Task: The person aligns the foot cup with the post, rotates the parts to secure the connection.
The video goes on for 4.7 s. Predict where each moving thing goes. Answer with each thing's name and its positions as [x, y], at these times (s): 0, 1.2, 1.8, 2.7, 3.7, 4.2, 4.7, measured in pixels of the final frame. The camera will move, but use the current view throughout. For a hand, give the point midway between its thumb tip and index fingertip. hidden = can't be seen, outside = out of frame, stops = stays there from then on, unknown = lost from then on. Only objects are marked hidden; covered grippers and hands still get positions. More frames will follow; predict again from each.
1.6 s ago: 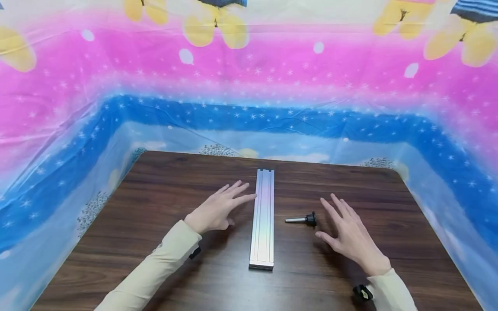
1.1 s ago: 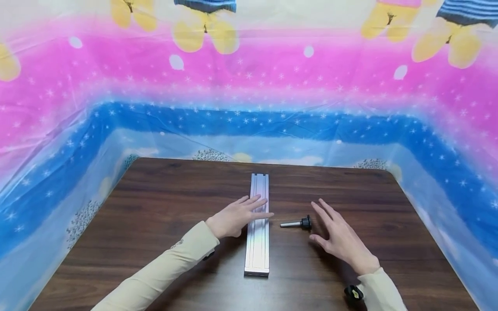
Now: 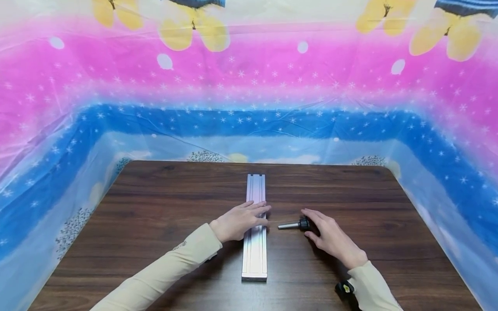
silver aluminum extrusion post: [255, 225] [235, 232] [225, 223] [220, 224] [220, 229] stops
black foot cup with threaded stem: [298, 225] [312, 222] [311, 221] [302, 219] [299, 225] stops
left hand: [254, 221] [240, 229] [231, 221] [229, 221] [248, 225] stops
right hand: [296, 218] [311, 218] [312, 219] [302, 215] stops

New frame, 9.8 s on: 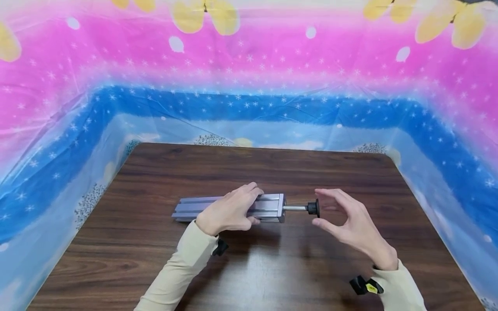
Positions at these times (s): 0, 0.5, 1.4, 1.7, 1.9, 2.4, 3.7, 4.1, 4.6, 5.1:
black foot cup with threaded stem: [306, 208] [306, 208] [303, 214] [302, 216] [302, 219] [302, 219] [304, 217] stops
right hand: [307, 203] [306, 207] [303, 210] [303, 211] [302, 212] [301, 218] [304, 214] [305, 216] [307, 212] [308, 210]

